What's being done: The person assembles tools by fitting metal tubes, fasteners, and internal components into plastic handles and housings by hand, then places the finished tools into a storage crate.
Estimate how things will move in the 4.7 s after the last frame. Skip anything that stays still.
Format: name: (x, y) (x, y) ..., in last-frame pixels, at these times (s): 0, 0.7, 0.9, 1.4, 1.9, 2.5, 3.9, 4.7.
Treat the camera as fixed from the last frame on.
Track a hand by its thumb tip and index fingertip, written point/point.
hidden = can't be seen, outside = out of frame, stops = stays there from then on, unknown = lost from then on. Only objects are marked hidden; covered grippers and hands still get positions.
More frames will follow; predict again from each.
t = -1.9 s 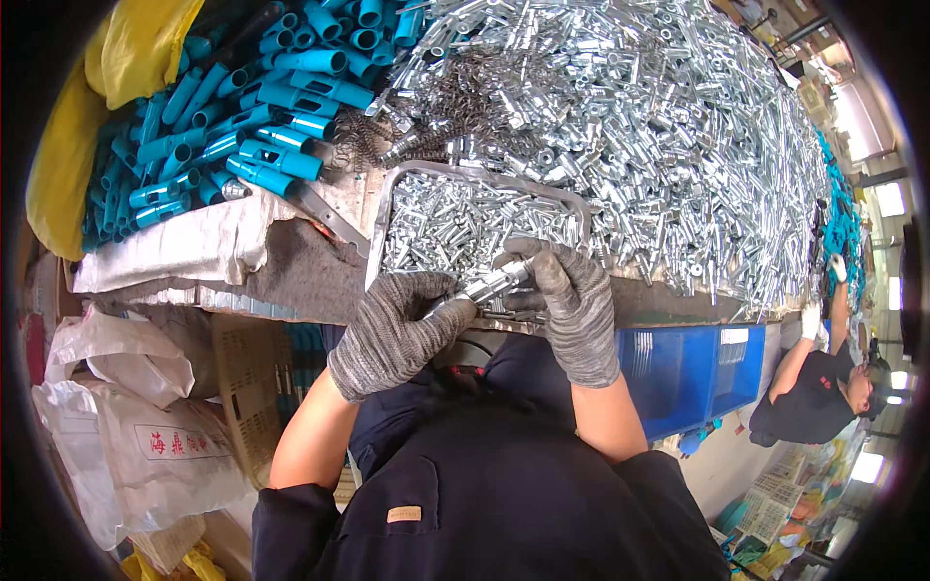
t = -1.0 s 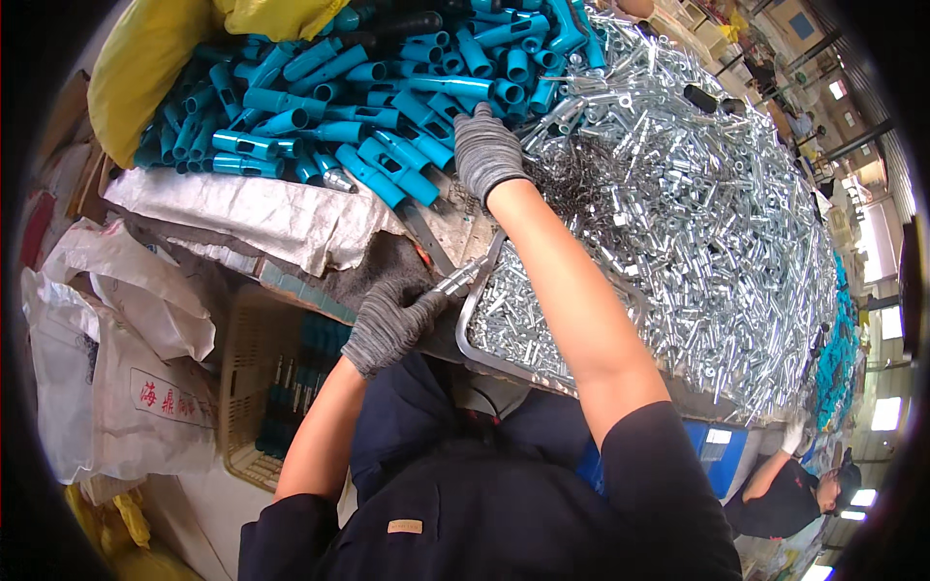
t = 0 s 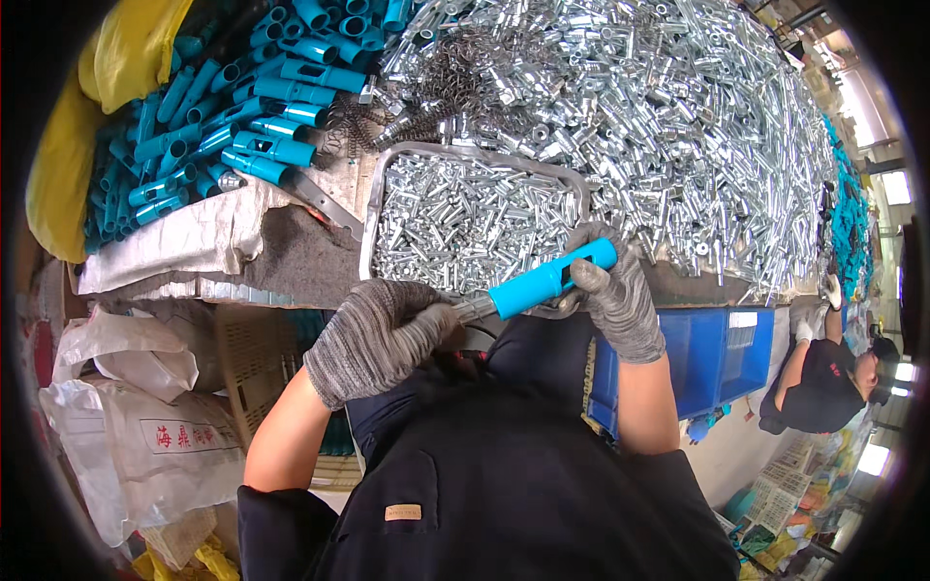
silver metal tube assembly: (474, 308) hidden hidden hidden hidden (576, 316) (543, 346) (551, 346)
teal slotted plastic housing: (552, 279) (468, 257) (429, 224) (452, 229) (502, 236) (595, 222) (536, 250) (545, 234)
small metal pin: hidden hidden hidden (466, 234) (509, 232) hidden hidden hidden
left hand: (449, 314)/(450, 314) (462, 293)/(459, 258) (430, 263)/(418, 235) (452, 265)/(434, 222) (501, 280)/(488, 235) (485, 231)/(481, 216) (535, 241)/(529, 242) (528, 237)/(527, 227)
right hand: (578, 259)/(571, 244) (529, 233)/(530, 213) (524, 231)/(527, 212) (482, 247)/(483, 241) (513, 239)/(492, 220) (631, 221)/(579, 210) (558, 259)/(522, 230) (576, 225)/(517, 225)

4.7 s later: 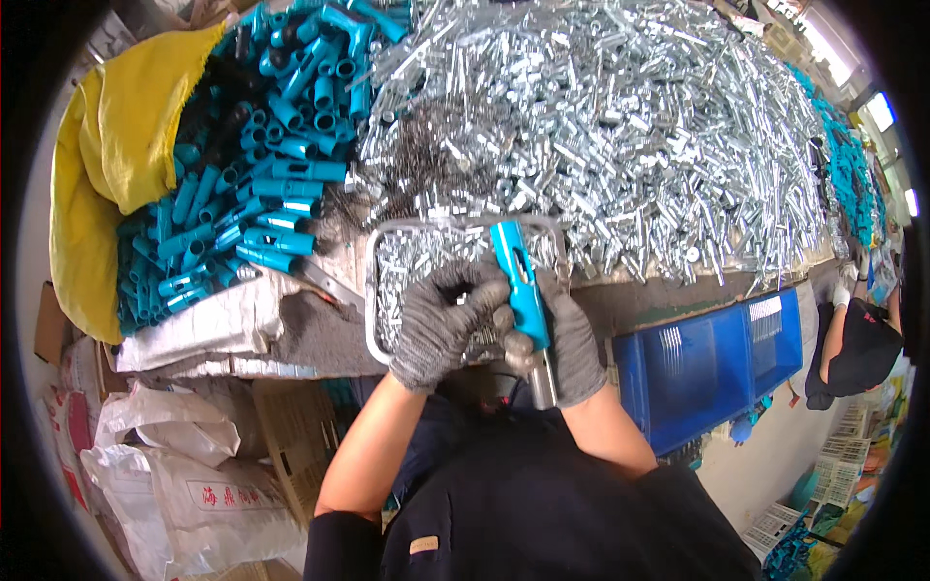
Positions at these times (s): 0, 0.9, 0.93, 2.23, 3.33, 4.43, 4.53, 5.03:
silver metal tube assembly: (542, 383) (605, 322) (607, 326) hidden hidden hidden hidden hidden
teal slotted plastic housing: (519, 283) (631, 248) (628, 252) (519, 350) (533, 304) (516, 325) (517, 323) (523, 334)
black grip sleeve: hidden hidden hidden (480, 321) (523, 281) (509, 311) stops
teal and black pistol handle: hidden hidden hidden (218, 136) (218, 136) (233, 129) (236, 109) (455, 185)
left hand: (500, 290)/(499, 281) (584, 173)/(541, 172) (575, 115)/(534, 108) (470, 290)/(474, 278) (326, 207)/(334, 190) (241, 135)/(226, 117) (239, 120)/(223, 110) (426, 175)/(419, 136)
right hand: (546, 269)/(492, 280) (651, 253)/(608, 247) (648, 254)/(608, 251) (530, 357)/(506, 355) (523, 299)/(525, 302) (504, 328)/(507, 312) (501, 329)/(502, 318) (506, 339)/(515, 303)

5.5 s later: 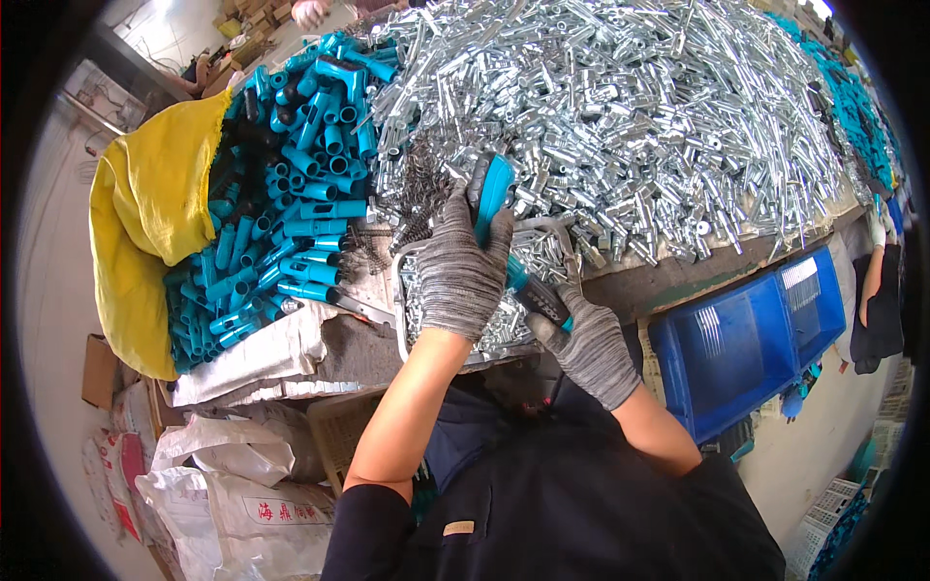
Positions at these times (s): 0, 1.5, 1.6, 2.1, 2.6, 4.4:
silver metal tube assembly: hidden hidden (637, 376) hidden hidden (583, 321)
teal slotted plastic housing: (562, 321) (581, 343) (614, 338) (592, 323) (634, 315) (661, 316)
black grip sleeve: (541, 299) (563, 310) (598, 294) (586, 292) (631, 276) (707, 312)
teal and black pistol handle: (491, 206) (508, 252) (562, 208) (580, 181) (657, 171) (733, 310)
left hand: (504, 212)/(467, 195) (513, 190)/(547, 199) (488, 175)/(521, 186) (598, 200)/(571, 164) (644, 189)/(634, 169) (549, 345)/(543, 318)
right hand: (528, 321)/(554, 297) (570, 333)/(559, 330) (587, 341)/(564, 335) (563, 325)/(564, 294) (600, 337)/(603, 328) (611, 313)/(598, 296)

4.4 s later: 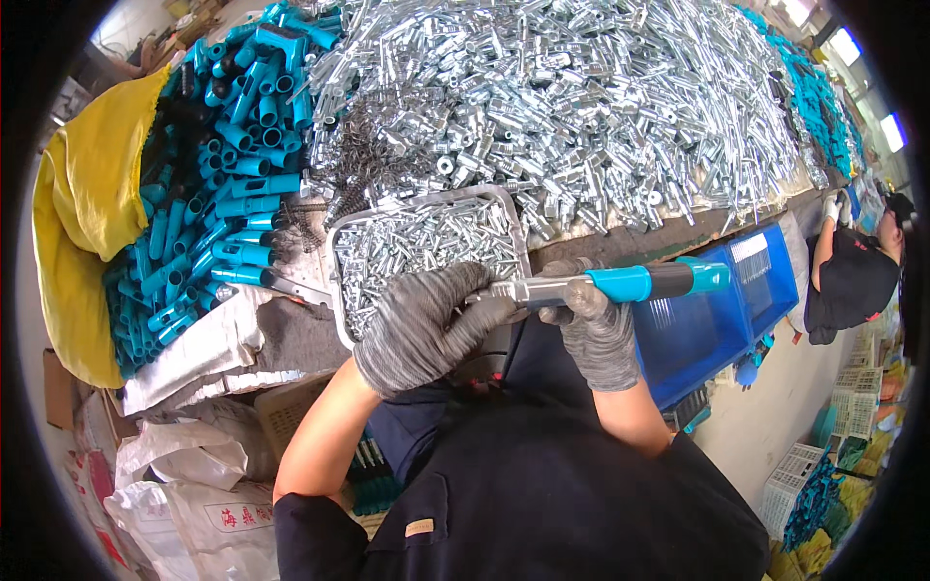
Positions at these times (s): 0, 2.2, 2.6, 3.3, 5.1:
silver metal tube assembly: (535, 292) (559, 285) (562, 297) (478, 378) hidden
teal slotted plastic housing: (619, 285) (636, 254) (632, 257) (519, 368) hidden
black grip sleeve: (668, 280) (693, 229) (674, 231) (564, 354) hidden
teal and black pistol handle: (709, 276) (745, 206) (714, 214) (644, 331) hidden
left hand: (500, 319)/(491, 290) (550, 319)/(529, 320) (551, 333)/(518, 327) (490, 396)/(500, 387) (525, 376)/(521, 355)
right hand: (565, 283)/(549, 265) (590, 266)/(584, 276) (586, 264)/(571, 268) (617, 342)/(580, 325) (560, 347)/(548, 326)

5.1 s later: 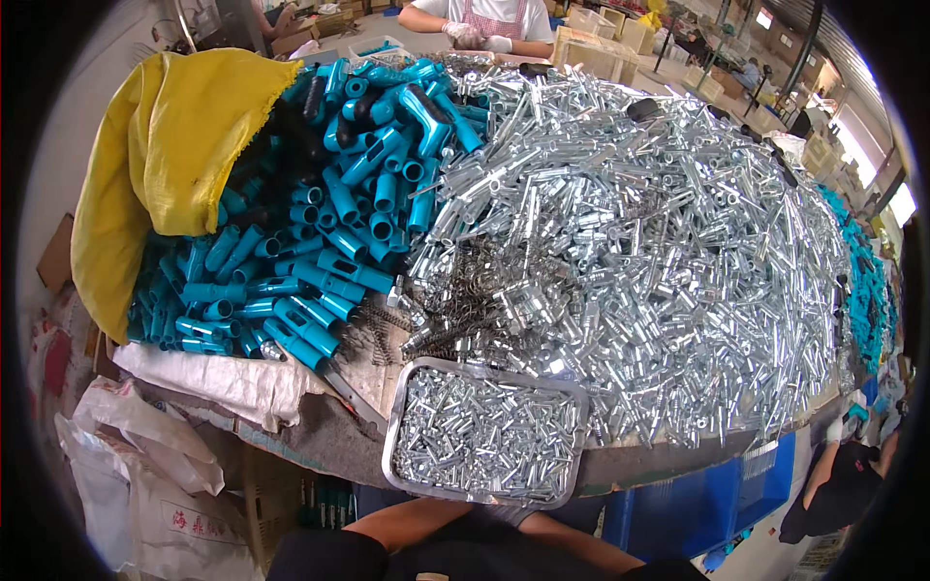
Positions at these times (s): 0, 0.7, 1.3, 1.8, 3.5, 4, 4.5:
teal slotted plastic housing: hidden hidden (451, 500) (325, 539) hidden hidden hidden
black grip sleeve: hidden hidden (437, 515) (300, 545) hidden hidden hidden
teal and black pistol handle: hidden (463, 515) (403, 534) (247, 548) hidden hidden hidden
left hand: (521, 528)/(524, 506) (453, 540)/(442, 527) (369, 548)/(377, 546) (207, 522)/(238, 525) (276, 462)/(276, 459) (395, 279)/(390, 260) (404, 268)/(385, 271)
right hand: (565, 520)/(562, 497) (500, 464)/(490, 465) (497, 438)/(481, 435) (497, 499)/(487, 491) (313, 496)/(331, 488) (493, 515)/(499, 507) (567, 485)/(572, 467)

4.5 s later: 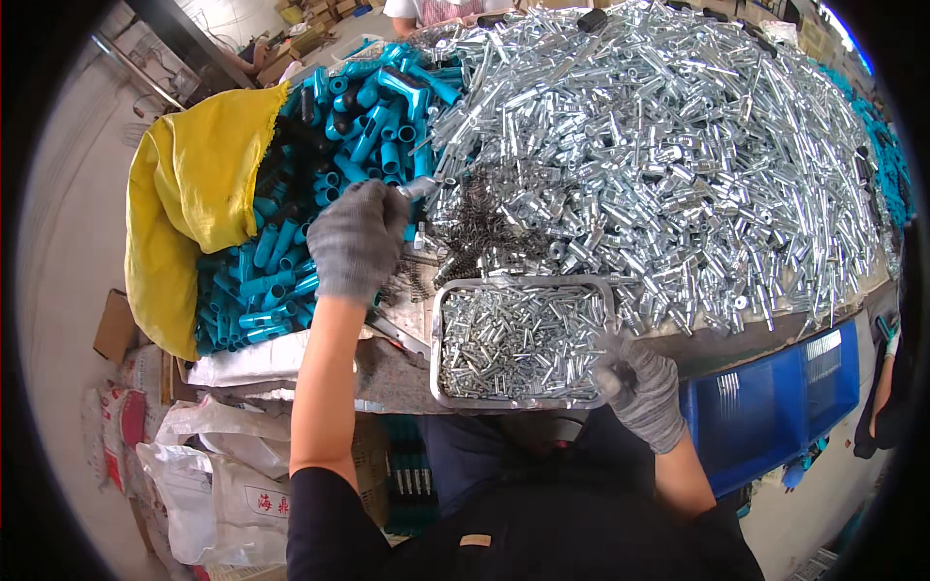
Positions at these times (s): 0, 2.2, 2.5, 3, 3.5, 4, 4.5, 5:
silver metal tube: (416, 189) (396, 190) (449, 239) (570, 398) (565, 388) (390, 289) (382, 265) (517, 167)
thin metal rod: hidden (672, 333) (655, 336) (598, 370) hidden hidden hidden hidden
left hand: (407, 199)/(394, 207) (404, 202)/(402, 195) (435, 269)/(441, 247) (560, 411)/(580, 401) (536, 380)/(500, 326) (390, 299)/(374, 290) (392, 286)/(376, 274) (528, 197)/(538, 197)
right hand: (599, 371)/(601, 353) (657, 332)/(658, 318) (662, 331)/(641, 320) (597, 378)/(552, 359) (572, 393)/(574, 388) (640, 320)/(630, 339) (642, 327)/(632, 338) (613, 273)/(625, 229)

